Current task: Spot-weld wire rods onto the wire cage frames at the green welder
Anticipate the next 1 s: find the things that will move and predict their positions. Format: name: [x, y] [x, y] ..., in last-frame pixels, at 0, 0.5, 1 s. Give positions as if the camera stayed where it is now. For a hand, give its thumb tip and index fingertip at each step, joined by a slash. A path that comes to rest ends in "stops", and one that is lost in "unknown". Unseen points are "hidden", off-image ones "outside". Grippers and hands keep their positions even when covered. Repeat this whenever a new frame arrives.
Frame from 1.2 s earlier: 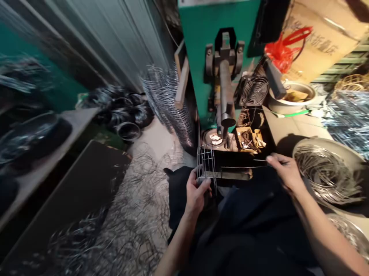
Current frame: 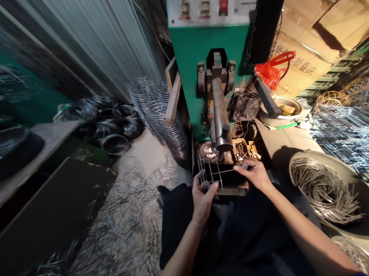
wire cage frame: [211, 172] [212, 163] [213, 162]
curved wire rod: [226, 171] [226, 163] [226, 161]
left hand: [216, 182]/[205, 172] [216, 173]/[206, 164] [216, 170]/[205, 162]
right hand: [234, 166]/[247, 173] [234, 159]/[246, 165] [234, 157]/[245, 163]

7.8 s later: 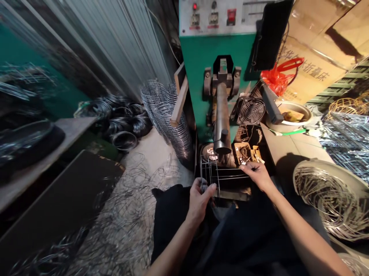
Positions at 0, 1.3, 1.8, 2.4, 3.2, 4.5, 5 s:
wire cage frame: [220, 175] [223, 168] [222, 166] [231, 211] [237, 232] [218, 182] [220, 180]
left hand: [214, 185]/[206, 186] [217, 177]/[209, 179] [217, 175]/[209, 177] [205, 224]/[208, 196] [207, 251]/[209, 211] [203, 184]/[202, 182] [208, 179]/[205, 177]
right hand: [241, 166]/[255, 174] [243, 159]/[257, 167] [242, 158]/[256, 166] [251, 194]/[251, 194] [250, 211]/[252, 214] [240, 176]/[255, 181] [239, 175]/[253, 179]

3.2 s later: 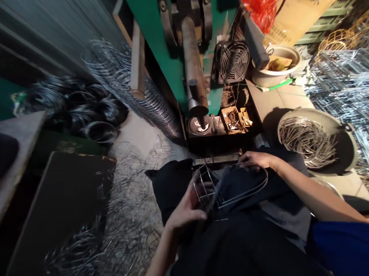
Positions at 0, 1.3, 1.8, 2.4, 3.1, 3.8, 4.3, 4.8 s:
wire cage frame: [228, 186] [204, 150] [206, 147] [205, 141] [205, 135] [204, 138] [203, 136] [204, 132]
left hand: [202, 208]/[201, 176] [188, 155]/[189, 153] [192, 149]/[190, 147] [191, 142]/[189, 142] [191, 139]/[191, 139] [191, 141]/[191, 141] [189, 136]/[190, 137] [188, 131]/[190, 133]
right hand: [238, 167]/[240, 169] [224, 139]/[240, 140] [224, 138]/[238, 139] [222, 130]/[237, 128] [222, 125]/[236, 124] [222, 130]/[228, 134] [220, 126]/[227, 130] [219, 121]/[225, 126]

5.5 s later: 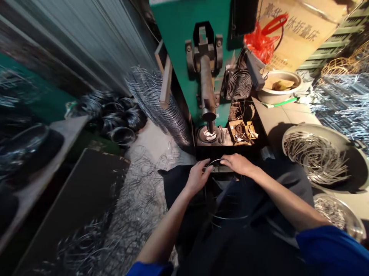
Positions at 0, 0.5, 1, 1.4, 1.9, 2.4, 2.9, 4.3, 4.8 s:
wire cage frame: [226, 195] [226, 191] [222, 183] [222, 181] [224, 182] [224, 181] [224, 181] [220, 162] [217, 161]
left hand: [207, 170]/[208, 163] [208, 160]/[211, 159] [202, 144]/[205, 145] [199, 142]/[202, 145] [198, 141]/[201, 145] [199, 141]/[202, 145] [199, 141]/[202, 145] [219, 176]/[207, 173] [217, 177]/[205, 175]
right hand: [224, 163]/[224, 163] [230, 157]/[225, 153] [224, 141]/[220, 140] [221, 137]/[219, 141] [220, 135]/[218, 141] [220, 136]/[217, 138] [224, 138]/[225, 144] [315, 213]/[322, 222] [264, 154]/[258, 150]

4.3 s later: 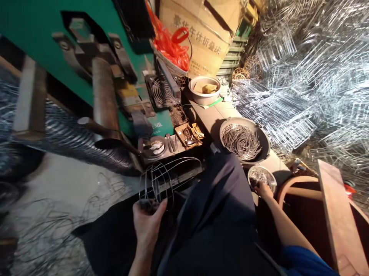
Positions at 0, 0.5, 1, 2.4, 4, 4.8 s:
wire cage frame: [164, 181] [159, 182] [141, 181] [121, 171] [161, 185] [152, 178]
left hand: [166, 198]/[150, 202] [162, 201]/[146, 207] [149, 203]/[132, 210] [130, 188]/[112, 196] [161, 208]/[145, 202] [157, 205]/[142, 209]
right hand: [253, 184]/[257, 189] [199, 159]/[195, 156] [165, 169]/[154, 170] [144, 152]/[145, 153] [258, 178]/[261, 181] [249, 159]/[248, 159]

